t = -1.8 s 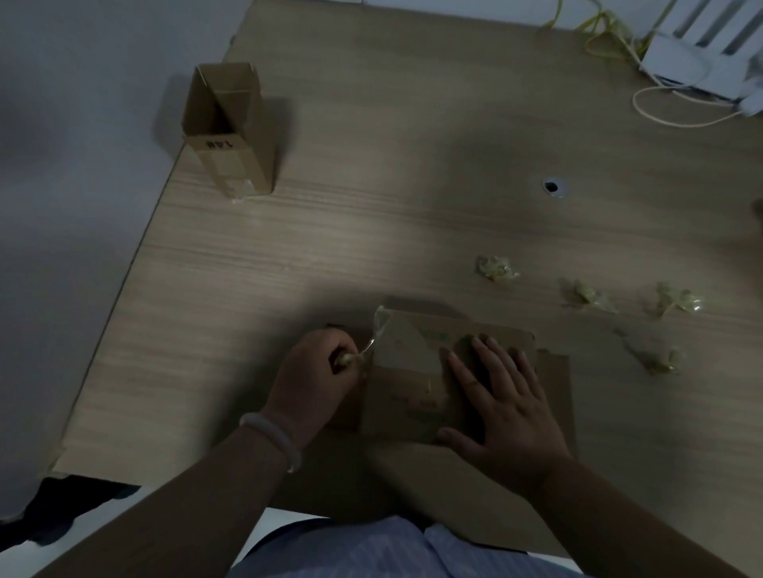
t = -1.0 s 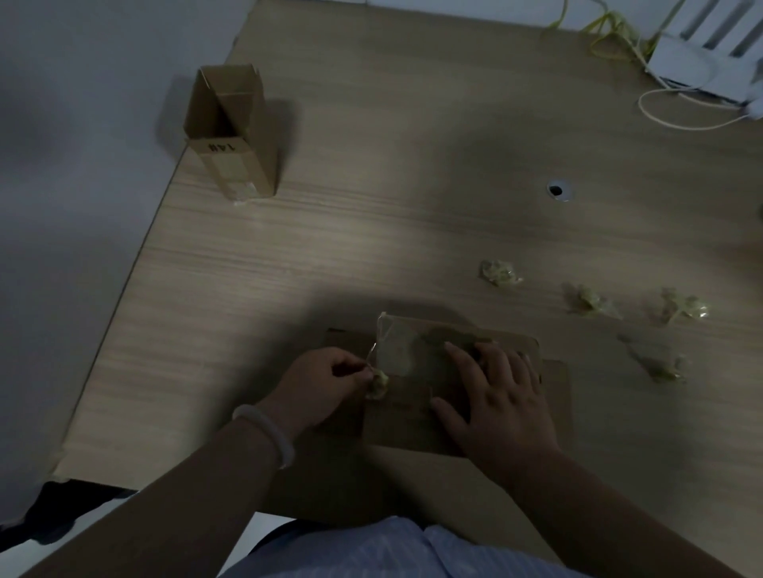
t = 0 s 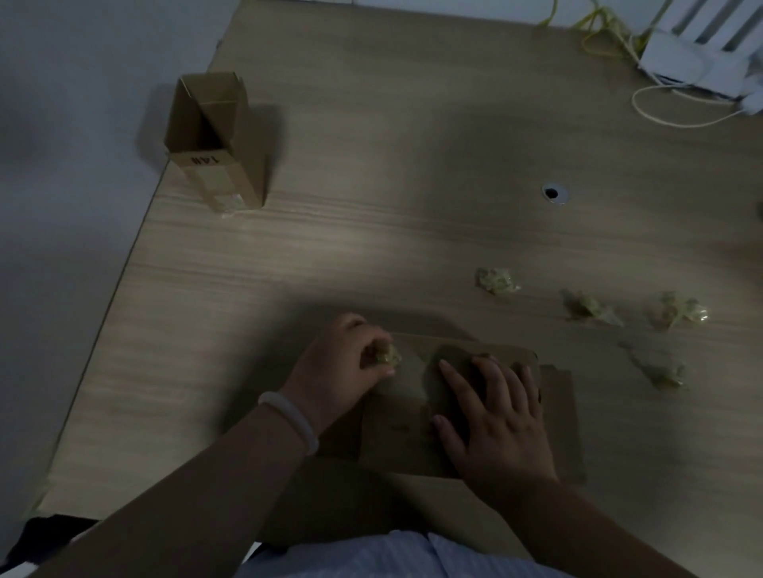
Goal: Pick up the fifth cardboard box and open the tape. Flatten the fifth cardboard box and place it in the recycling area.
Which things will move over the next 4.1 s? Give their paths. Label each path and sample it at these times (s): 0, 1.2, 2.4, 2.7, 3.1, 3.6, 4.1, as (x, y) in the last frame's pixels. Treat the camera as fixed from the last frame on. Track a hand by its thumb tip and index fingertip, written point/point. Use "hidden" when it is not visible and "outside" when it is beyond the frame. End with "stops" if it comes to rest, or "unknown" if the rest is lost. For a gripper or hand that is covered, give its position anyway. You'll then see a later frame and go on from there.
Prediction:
cardboard box with white label: (451, 410) (448, 408) (449, 406) (454, 414) (450, 414) (453, 390) (469, 381)
crumpled wad of clear tape: (385, 355) (374, 318) (390, 261) (383, 261) stops
left hand: (390, 369)/(388, 336) (373, 315)/(372, 314) (413, 297)/(412, 269) (369, 388)/(357, 403) (370, 432)/(390, 385) (446, 432)/(404, 318) (369, 426)/(390, 310)
right hand: (441, 413)/(451, 366) (442, 414)/(449, 365) (533, 438)/(547, 408) (566, 434)/(543, 440) (525, 457)/(515, 411) (450, 428)/(528, 341) (573, 446)/(543, 362)

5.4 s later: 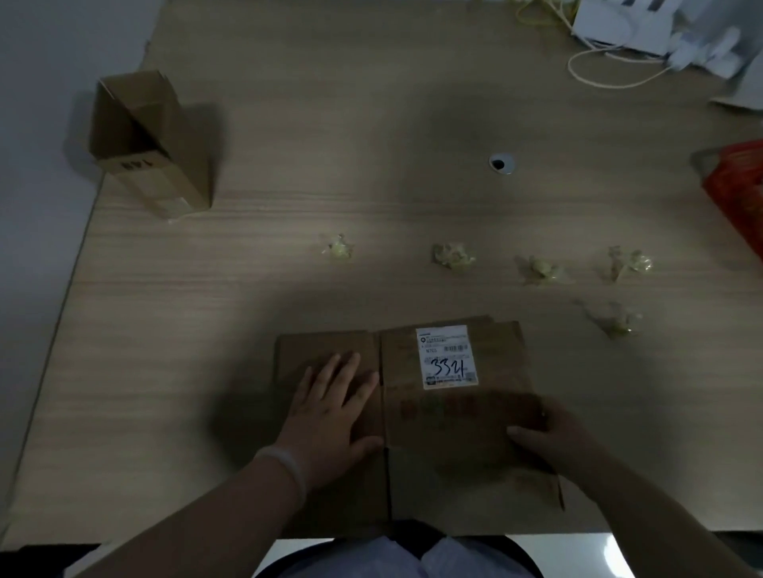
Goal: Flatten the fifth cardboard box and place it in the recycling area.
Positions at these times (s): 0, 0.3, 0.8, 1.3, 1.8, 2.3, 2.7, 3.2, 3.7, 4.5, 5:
cardboard box with white label: (405, 417) (410, 396) (414, 384) (416, 389) (418, 391) (440, 399) (648, 451) outside hidden outside outside
left hand: (382, 434)/(376, 367) (397, 411)/(393, 356) (410, 417)/(396, 352) (371, 444)/(355, 385) (331, 428)/(293, 381) (345, 415)/(309, 374) (501, 427)/(488, 380) outside outside outside outside
right hand: (502, 435)/(514, 410) (460, 413)/(469, 348) (434, 397)/(446, 345) (475, 418)/(492, 367) (516, 423)/(552, 388) (545, 436)/(572, 418) outside unknown

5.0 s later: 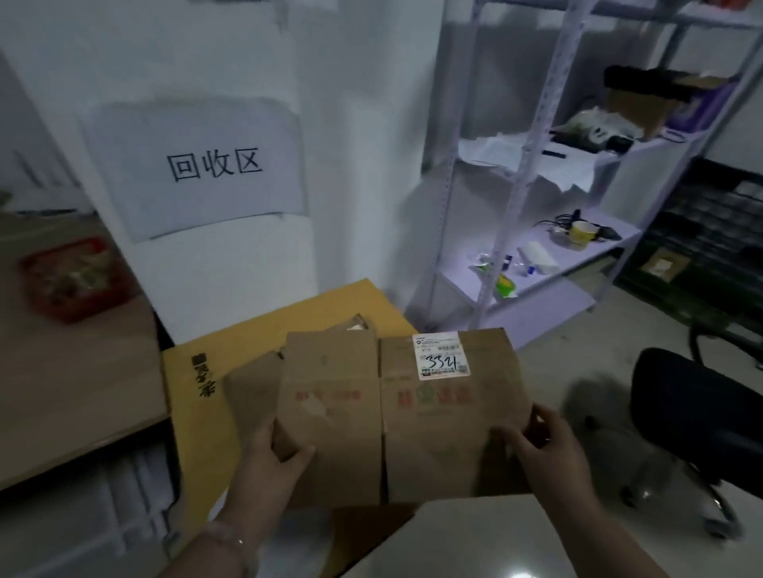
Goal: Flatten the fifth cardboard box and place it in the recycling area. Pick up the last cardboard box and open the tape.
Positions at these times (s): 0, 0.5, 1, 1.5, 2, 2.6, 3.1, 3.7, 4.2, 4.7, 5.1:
cardboard box with white label: (403, 417) (329, 381) (327, 384) (333, 371) (333, 371) hidden hidden hidden hidden hidden hidden
left hand: (314, 440)/(290, 405) (261, 429)/(231, 417) (265, 438)/(229, 426) (213, 397)/(165, 383) outside unknown
right hand: (499, 423)/(520, 405) (401, 360)/(409, 346) (395, 366)/(401, 341) (276, 361)/(251, 318) outside unknown

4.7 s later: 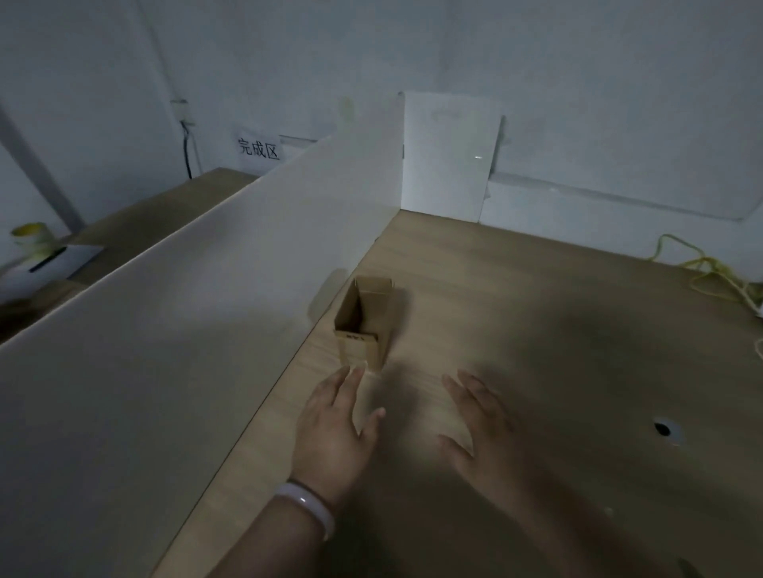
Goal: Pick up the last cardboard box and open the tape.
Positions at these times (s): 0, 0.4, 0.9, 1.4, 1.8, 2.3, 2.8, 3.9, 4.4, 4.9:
small narrow cardboard box: (364, 323) (364, 323) (373, 326) (451, 414) (570, 565) outside outside outside outside outside
left hand: (381, 406)/(361, 360) (360, 351)/(326, 316) (383, 361)/(348, 318) (424, 394)/(379, 349) (547, 563)/(528, 518) outside outside outside outside outside
right hand: (433, 439)/(445, 383) (382, 356)/(395, 328) (384, 334)/(388, 316) (490, 440)/(524, 402) outside outside outside outside outside outside

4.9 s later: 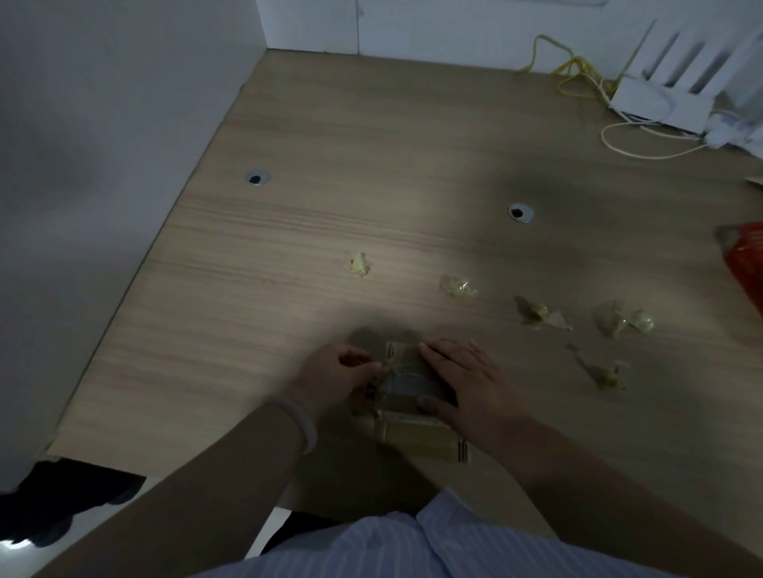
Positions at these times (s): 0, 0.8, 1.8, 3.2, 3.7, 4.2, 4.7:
small narrow cardboard box: (420, 399) (419, 402) (420, 401) (428, 396) (440, 389) (445, 401) (443, 408)
left hand: (381, 366)/(377, 361) (375, 402)/(382, 415) (380, 371)/(380, 368) (376, 360)/(386, 347) (445, 381)/(439, 307) (440, 398)/(447, 334) (434, 406)/(444, 344)
right hand: (416, 393)/(419, 336) (416, 396)/(418, 337) (414, 396)/(419, 336) (443, 386)/(471, 337) (482, 376)/(481, 343) (486, 365)/(480, 361) (482, 368)/(465, 361)

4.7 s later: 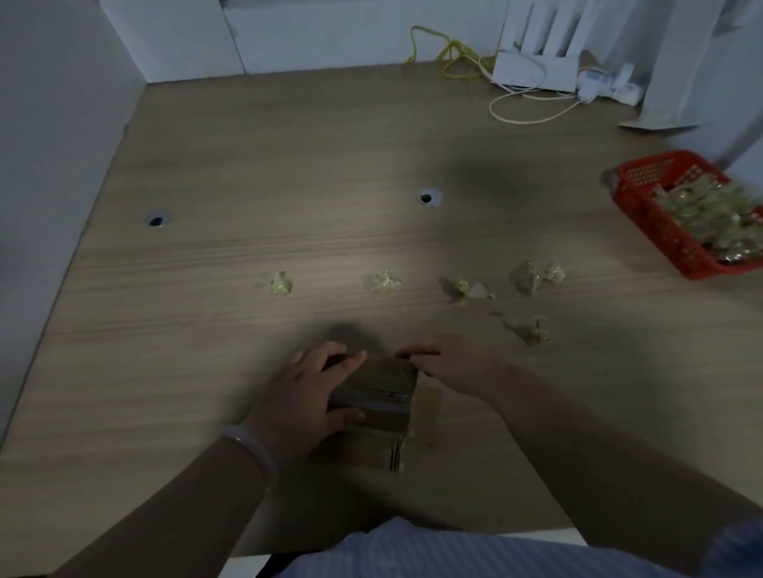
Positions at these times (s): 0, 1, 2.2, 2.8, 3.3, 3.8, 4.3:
left hand: (365, 408)/(364, 344) (368, 387)/(350, 331) (367, 397)/(355, 337) stops
right hand: (409, 357)/(393, 354) (414, 399)/(420, 404) (408, 358)/(409, 369) (411, 355)/(409, 359) (414, 342)/(414, 348) (408, 348)/(408, 353) (425, 361)/(429, 374)

